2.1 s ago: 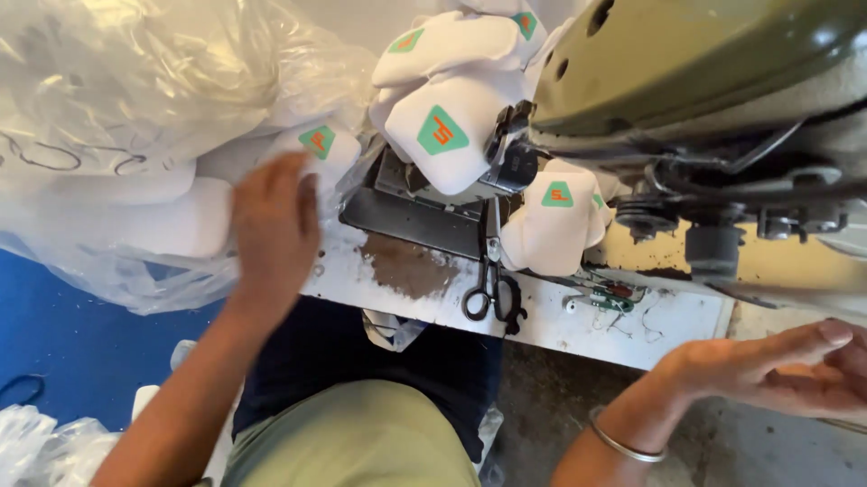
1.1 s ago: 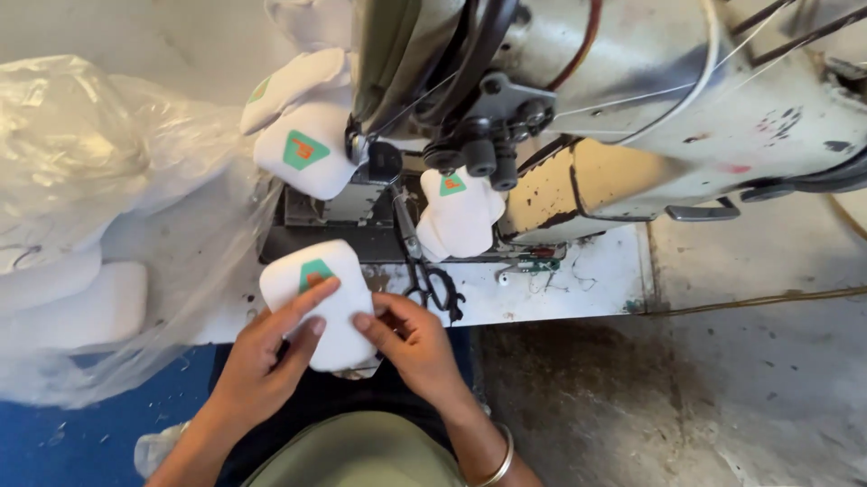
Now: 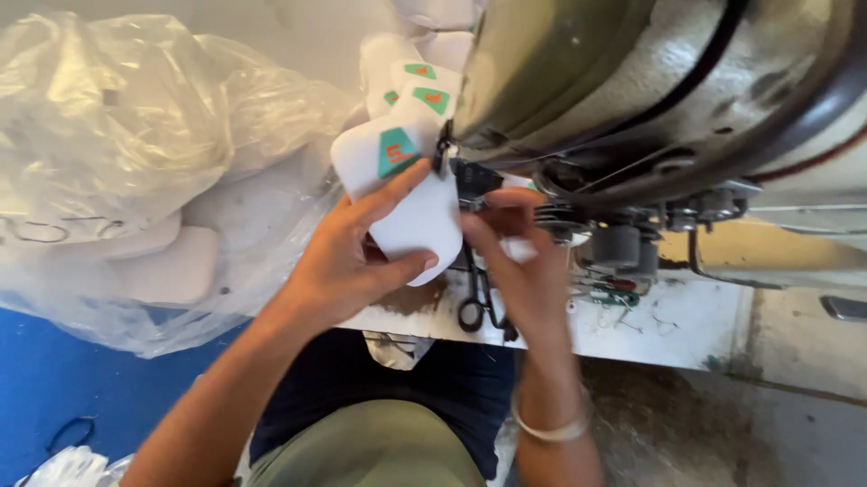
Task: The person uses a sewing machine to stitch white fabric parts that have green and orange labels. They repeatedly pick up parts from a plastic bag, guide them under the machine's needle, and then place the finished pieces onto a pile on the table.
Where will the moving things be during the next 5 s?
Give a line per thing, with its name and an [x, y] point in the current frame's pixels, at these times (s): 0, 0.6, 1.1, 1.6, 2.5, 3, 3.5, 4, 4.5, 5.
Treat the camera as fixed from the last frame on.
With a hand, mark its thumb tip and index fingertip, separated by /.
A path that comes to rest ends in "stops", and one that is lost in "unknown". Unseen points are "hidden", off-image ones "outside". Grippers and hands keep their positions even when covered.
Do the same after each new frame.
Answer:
white fabric piece with green and orange label: [400, 196] [379, 173] [400, 131] [354, 151] [383, 164] [410, 124] stops
white fabric piece with green and orange label: hidden hidden hidden hidden hidden hidden [229, 272] [376, 302] [390, 209] [381, 190]
left hand: [431, 263]/[422, 163] [385, 248]/[396, 148] [378, 191]/[413, 101] [333, 177]/[312, 135] [383, 204]/[384, 154] [198, 301]/[141, 258] [166, 318]/[132, 276] [369, 367]/[377, 320] [414, 273]/[396, 185] [397, 266]/[400, 174]
right hand: [492, 220]/[520, 211] [664, 256]/[682, 259] [421, 193]/[453, 221] [420, 197]/[454, 221] [709, 270]/[749, 300] [686, 296]/[721, 298] [333, 336]/[345, 302] [406, 325]/[404, 298] [527, 232]/[565, 230] [733, 278]/[791, 296]

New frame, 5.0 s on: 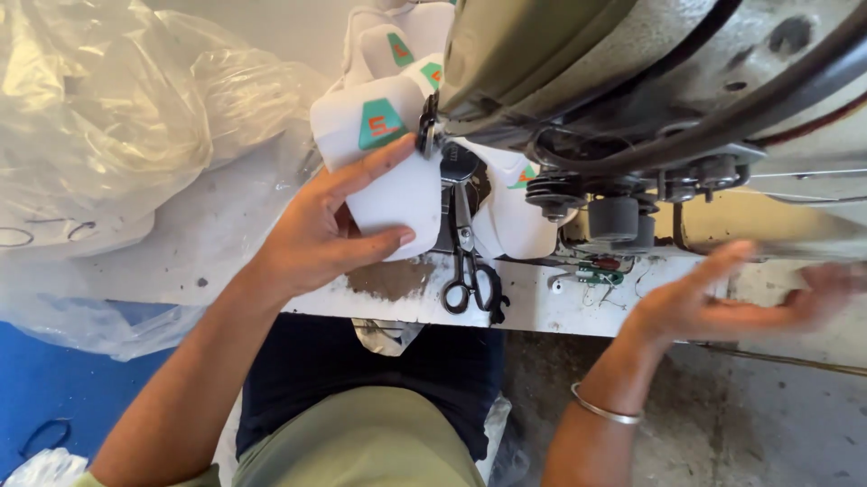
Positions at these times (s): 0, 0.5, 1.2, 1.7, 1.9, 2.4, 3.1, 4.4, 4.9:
white fabric piece with green and orange label: [382, 165] [390, 122] [354, 172] [376, 144] [393, 130] [372, 139] stops
white fabric piece with green and orange label: hidden hidden hidden hidden hidden hidden hidden [81, 200] [264, 322]
large clear plastic bag: [129, 156] [129, 156] [129, 156] [129, 156] [129, 156] [129, 156] [129, 156] [111, 183] [124, 174]
left hand: [406, 236]/[411, 140] [389, 174]/[425, 89] [356, 198]/[338, 159] [399, 203]/[388, 157] [407, 162]/[408, 120] [358, 231]/[339, 191] [237, 301]/[235, 276] [58, 330]/[16, 310] [256, 341]/[273, 304]
right hand: [739, 255]/[796, 273] [429, 178]/[459, 206] [439, 180]/[466, 206] [573, 225]/[608, 237] [785, 267]/[819, 284] [788, 267]/[763, 263] [703, 283]/[684, 282] [121, 235]/[109, 215] [307, 387]/[304, 359]

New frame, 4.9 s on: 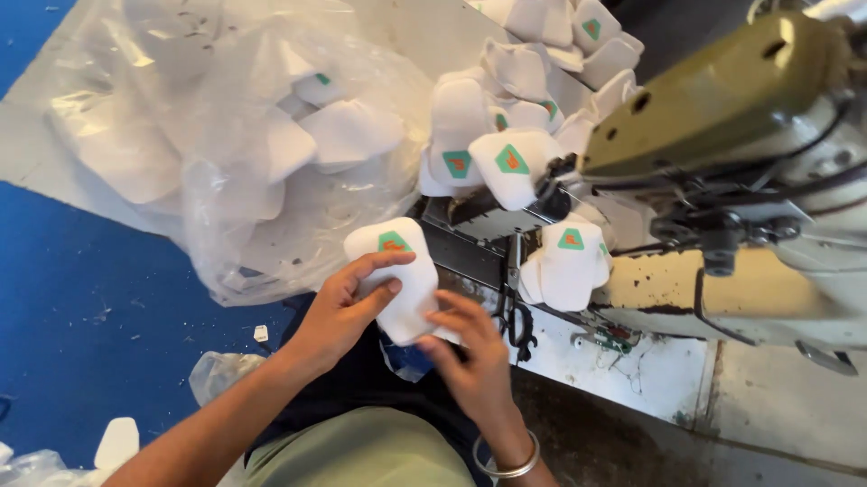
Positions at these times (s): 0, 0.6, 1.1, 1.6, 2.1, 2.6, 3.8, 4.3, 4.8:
white fabric piece with green and orange label: [396, 277] [494, 278] [531, 180] [531, 169] [544, 131] [510, 147] [530, 156] stops
white fabric piece with green and orange label: [280, 145] [280, 145] [280, 145] [280, 145] [280, 145] [280, 145] [280, 145] [410, 275] [456, 300]
left hand: [395, 288]/[411, 262] [508, 329]/[526, 290] [544, 235]/[550, 164] [534, 227]/[554, 159] [544, 178]/[570, 115] [505, 174]/[492, 132] [418, 181]/[421, 136] [403, 248]/[408, 205] [465, 325]/[493, 305]
right hand: [428, 337]/[433, 311] [528, 289]/[528, 275] [641, 235]/[673, 238] [747, 296]/[773, 304] [565, 191]/[578, 219] [564, 189]/[578, 217] [794, 331]/[820, 343] [485, 296]/[495, 265] [523, 323]/[511, 307]

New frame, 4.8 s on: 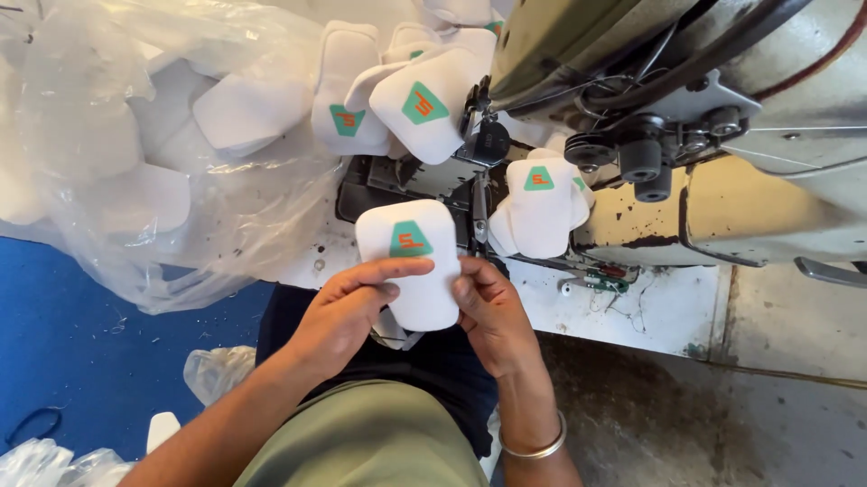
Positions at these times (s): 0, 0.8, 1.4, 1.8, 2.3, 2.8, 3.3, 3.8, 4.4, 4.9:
white fabric piece with green and orange label: [410, 264] [427, 186] [436, 102] [445, 92] [407, 69] [417, 121] [445, 87] [427, 79] stops
white fabric piece with green and orange label: [248, 111] [248, 111] [248, 111] [248, 111] [248, 111] [248, 111] [248, 111] [248, 111] [347, 203] [374, 272]
left hand: [392, 293]/[423, 267] [468, 242]/[457, 155] [456, 165]/[466, 79] [446, 140]/[474, 64] [449, 124]/[440, 59] [431, 173]/[423, 136] [468, 148]/[460, 97] [350, 100]/[353, 68] [311, 182]/[328, 169] [367, 261]/[376, 208]
right hand: [465, 280]/[454, 265] [474, 190]/[478, 175] [736, 217]/[757, 231] [494, 148]/[504, 159] [484, 126]/[508, 153] [486, 130]/[506, 155] [551, 163]/[570, 163] [763, 236]/[805, 248] [402, 228]/[396, 208] [411, 278]/[403, 263]

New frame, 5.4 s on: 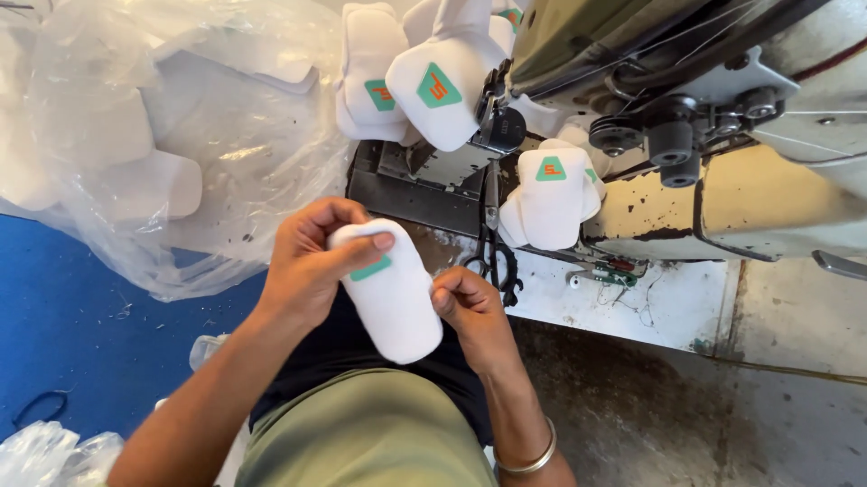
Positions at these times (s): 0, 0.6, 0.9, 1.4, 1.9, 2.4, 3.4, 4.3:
white fabric piece with green and orange label: [389, 289] [390, 286] [400, 271] [436, 208] [455, 133] [441, 117] [418, 103] [439, 120]
left hand: [389, 255]/[376, 239] [399, 247]/[355, 186] [418, 309]/[439, 275] [470, 272]/[478, 201] [486, 188]/[487, 97] [459, 177]/[478, 86] [463, 137]/[449, 76] [468, 165]/[459, 116]
right hand: [435, 296]/[431, 302] [430, 282]/[419, 274] [452, 277]/[437, 265] [486, 211]/[480, 195] [542, 149]/[571, 167] [762, 226]/[776, 239] [491, 134]/[519, 162] [556, 173]/[581, 183]

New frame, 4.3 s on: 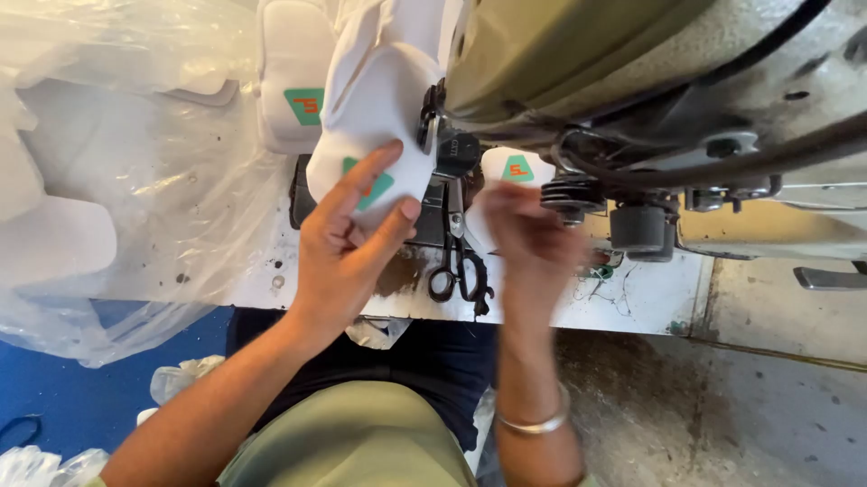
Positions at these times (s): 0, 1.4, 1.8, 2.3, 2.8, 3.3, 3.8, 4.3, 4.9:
white fabric piece with green and orange label: [375, 142] [372, 113] stops
white fabric piece with green and orange label: hidden [367, 300] [364, 311] [389, 262] [389, 163] [373, 148] [391, 100] [345, 115] [369, 156]
left hand: [407, 211]/[391, 150] [321, 361]/[287, 291] [371, 352]/[386, 311] [414, 330]/[429, 273] [424, 224]/[413, 130] [388, 219]/[402, 118] [381, 161]/[426, 72] [366, 165]/[350, 115] [401, 226]/[387, 164]
right hand: [513, 204]/[542, 215] [399, 314]/[379, 288] [403, 331]/[400, 306] [437, 269]/[434, 245] [520, 187]/[567, 184] [745, 247]/[762, 257] [435, 163]/[467, 191] [433, 165]/[470, 190] [432, 185]/[465, 198]

